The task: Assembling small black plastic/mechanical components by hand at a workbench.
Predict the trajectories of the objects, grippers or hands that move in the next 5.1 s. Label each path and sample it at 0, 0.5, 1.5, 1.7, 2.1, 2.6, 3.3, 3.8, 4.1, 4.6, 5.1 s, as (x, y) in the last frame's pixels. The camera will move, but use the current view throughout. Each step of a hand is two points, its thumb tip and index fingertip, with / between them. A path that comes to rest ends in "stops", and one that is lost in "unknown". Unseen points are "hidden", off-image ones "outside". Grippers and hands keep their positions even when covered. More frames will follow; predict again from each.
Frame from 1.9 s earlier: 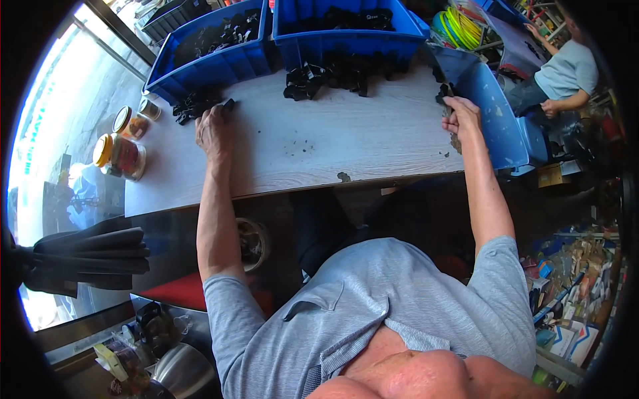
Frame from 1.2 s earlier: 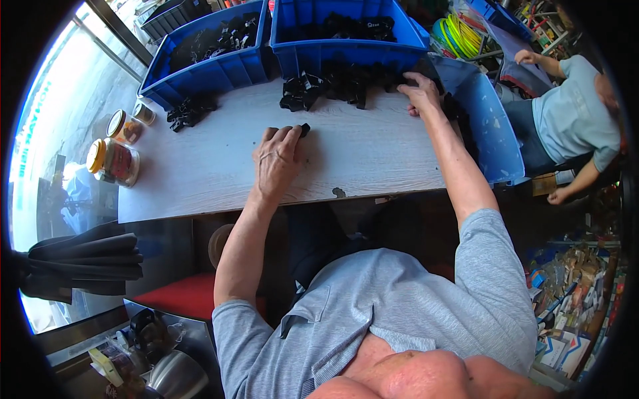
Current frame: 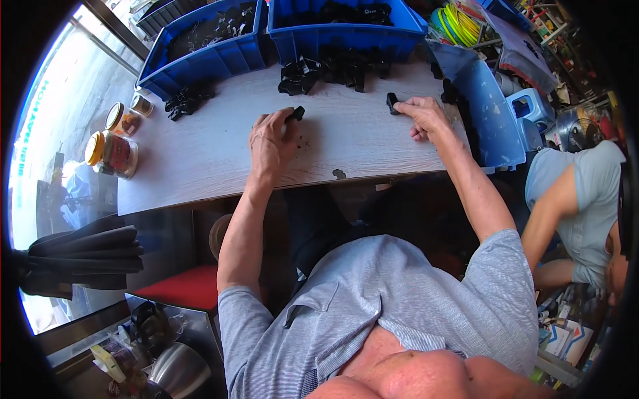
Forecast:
small black plastic insert: (297, 114) (359, 114) hidden hidden hidden hidden hidden hidden hidden hidden hidden
black plastic buckle piece: (392, 103) (377, 113) (375, 118) (371, 120) (374, 108) (410, 94) (442, 93) (419, 90) stops
small black plastic insert: hidden hidden hidden hidden hidden (215, 111) (209, 131) (242, 122) (242, 121) (267, 124) (306, 119)
black plastic buckle piece: hidden hidden hidden hidden hidden hidden hidden (363, 85) (368, 90) (349, 101) (339, 109)
left hand: (293, 122)/(291, 108) (355, 121)/(353, 108) (361, 133)/(370, 114) (346, 125)/(356, 106) (195, 113)/(192, 100) (211, 120)/(212, 104) (207, 139)/(205, 126) (238, 129)/(236, 120) (237, 128)/(234, 119) (263, 132)/(261, 119) (303, 126)/(299, 113)
right hand: (395, 103)/(401, 110) (381, 118)/(380, 102) (376, 126)/(373, 115) (378, 125)/(378, 115) (377, 116)/(383, 110) (407, 99)/(412, 99) (439, 86)/(441, 87) (363, 79)/(369, 82) (360, 82)/(365, 85) (365, 105)/(364, 94) (347, 115)/(341, 98)

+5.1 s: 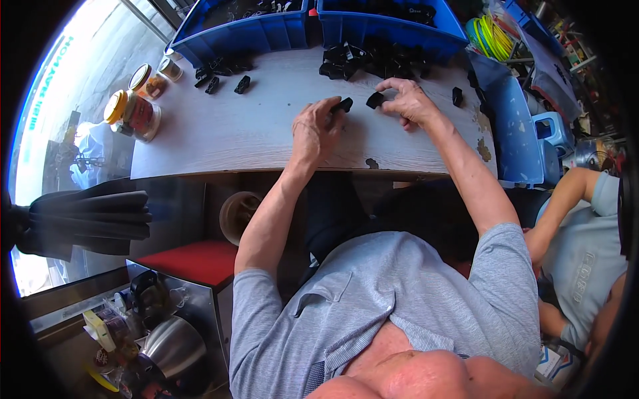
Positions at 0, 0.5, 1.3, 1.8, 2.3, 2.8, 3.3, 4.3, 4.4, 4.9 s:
small black plastic insert: (343, 105) (367, 101) hidden hidden hidden hidden hidden hidden hidden hidden
black plastic buckle piece: (375, 100) (374, 103) (380, 107) (466, 92) (479, 100) (479, 100) (479, 100) (479, 100) (479, 100) hidden
small black plastic insert: (243, 85) (243, 85) (243, 85) (258, 82) (335, 98) (328, 94) (382, 97) hidden hidden hidden
black plastic buckle piece: hidden hidden hidden hidden (385, 80) (388, 85) (385, 107) (397, 104) (394, 105) (467, 97)
left hand: (339, 111)/(337, 98) (362, 106)/(368, 94) (365, 119)/(374, 102) (258, 93)/(258, 78) (326, 111)/(332, 93) (323, 103)/(322, 88) (379, 102)/(377, 87) (384, 117)/(396, 100) (374, 112)/(382, 92) (226, 91)/(221, 81)
right hand: (384, 108)/(379, 90) (380, 112)/(375, 98) (380, 116)/(378, 105) (465, 92)/(467, 93) (392, 79)/(397, 82) (390, 91)/(392, 95) (393, 108)/(386, 89) (396, 112)/(392, 104) (392, 112)/(391, 104) (464, 90)/(466, 90)

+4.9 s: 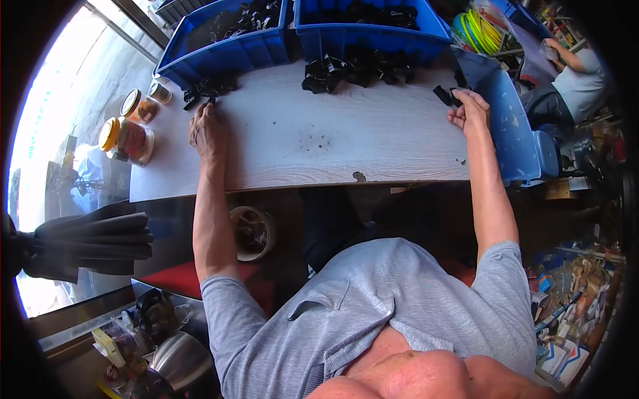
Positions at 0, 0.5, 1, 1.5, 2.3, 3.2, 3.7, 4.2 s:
small black plastic insert: (211, 103) (243, 99) (250, 102) hidden hidden (375, 119) hidden hidden
black plastic buckle piece: hidden hidden (406, 102) (395, 115) (390, 119) (384, 122) (380, 122) (383, 127)
black plastic buckle frame: hidden hidden (408, 93) (395, 107) (375, 106) stops
left hand: (215, 112)/(209, 102) (237, 110)/(238, 98) (254, 110)/(252, 100) (362, 113)/(362, 93) (333, 111)/(327, 94) (375, 125)/(373, 110) (373, 131)/(374, 118) (371, 137)/(380, 124)
right hand: (451, 91)/(454, 90) (406, 69)/(414, 70) (412, 98)/(418, 103) (400, 120)/(409, 118) (396, 122)/(404, 113) (383, 134)/(391, 132) (385, 135)/(380, 115) (384, 136)/(381, 123)

